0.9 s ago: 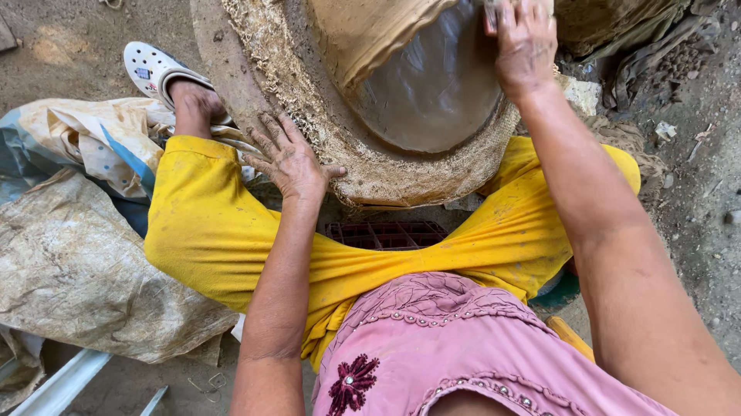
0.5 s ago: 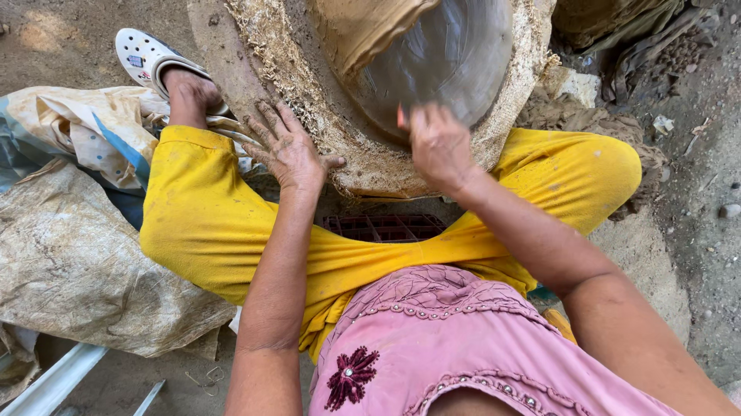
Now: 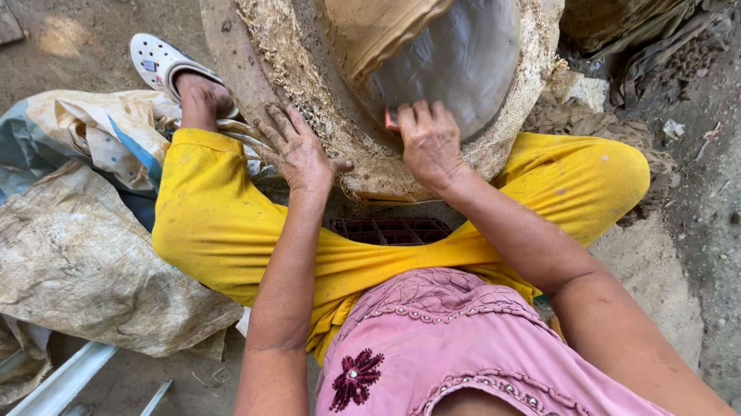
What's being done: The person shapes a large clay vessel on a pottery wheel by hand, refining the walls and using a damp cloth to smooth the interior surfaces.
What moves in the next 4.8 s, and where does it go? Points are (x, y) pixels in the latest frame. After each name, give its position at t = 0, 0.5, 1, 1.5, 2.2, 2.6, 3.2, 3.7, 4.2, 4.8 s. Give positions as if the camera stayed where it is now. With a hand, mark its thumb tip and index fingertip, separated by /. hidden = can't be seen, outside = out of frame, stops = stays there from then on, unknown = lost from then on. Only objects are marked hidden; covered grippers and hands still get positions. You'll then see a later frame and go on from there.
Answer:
small orange smoothing tool: (394, 118) (395, 85) (405, 96) (417, 107) (436, 142) (479, 60) (463, 110) (415, 113) (409, 135) (402, 163)
hooded clay vessel: (419, 49) (418, 53) (419, 55) (425, 54) (425, 55) (424, 62) (425, 61) (428, 69) (430, 57) (430, 54)
round pottery wheel with padded top: (386, 81) (386, 83) (387, 87) (392, 86) (392, 86) (394, 91) (394, 90) (397, 98) (400, 94) (400, 92)
left hand: (353, 165)/(283, 103) (351, 165)/(280, 102) (347, 165)/(279, 100) (345, 165)/(279, 97) (340, 163)/(278, 93) (340, 166)/(279, 95) (333, 163)/(275, 90) (326, 159)/(273, 79) (322, 161)/(271, 77) (317, 156)/(269, 72)
right hand: (399, 109)/(412, 108) (399, 76)/(396, 67) (438, 31)/(431, 19) (441, 90)/(418, 85) (460, 126)/(452, 110) (502, 67)/(497, 42) (493, 104)/(485, 91) (428, 124)/(433, 107) (419, 18)/outside (431, 152)/(409, 140)

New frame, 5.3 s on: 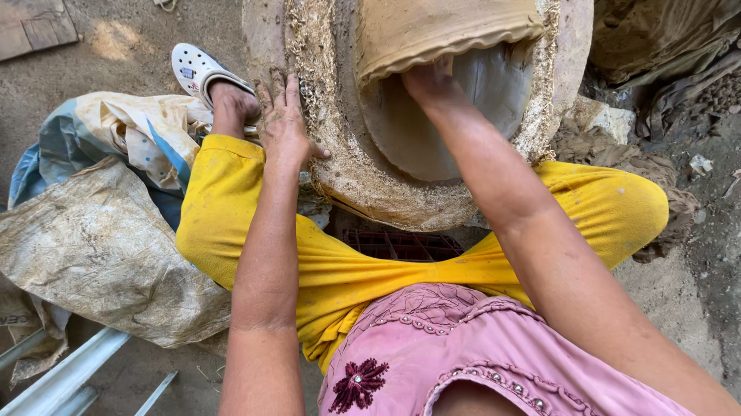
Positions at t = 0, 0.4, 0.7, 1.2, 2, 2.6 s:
small orange smoothing tool: (401, 155) (394, 145) (403, 133) (419, 113) (443, 80) (448, 160)
right hand: (406, 38)/(396, 13) (410, 135)/(402, 126) (434, 9)/outside (438, 49)/(444, 30) (453, 83)/(452, 66) (469, 160)/(464, 146)

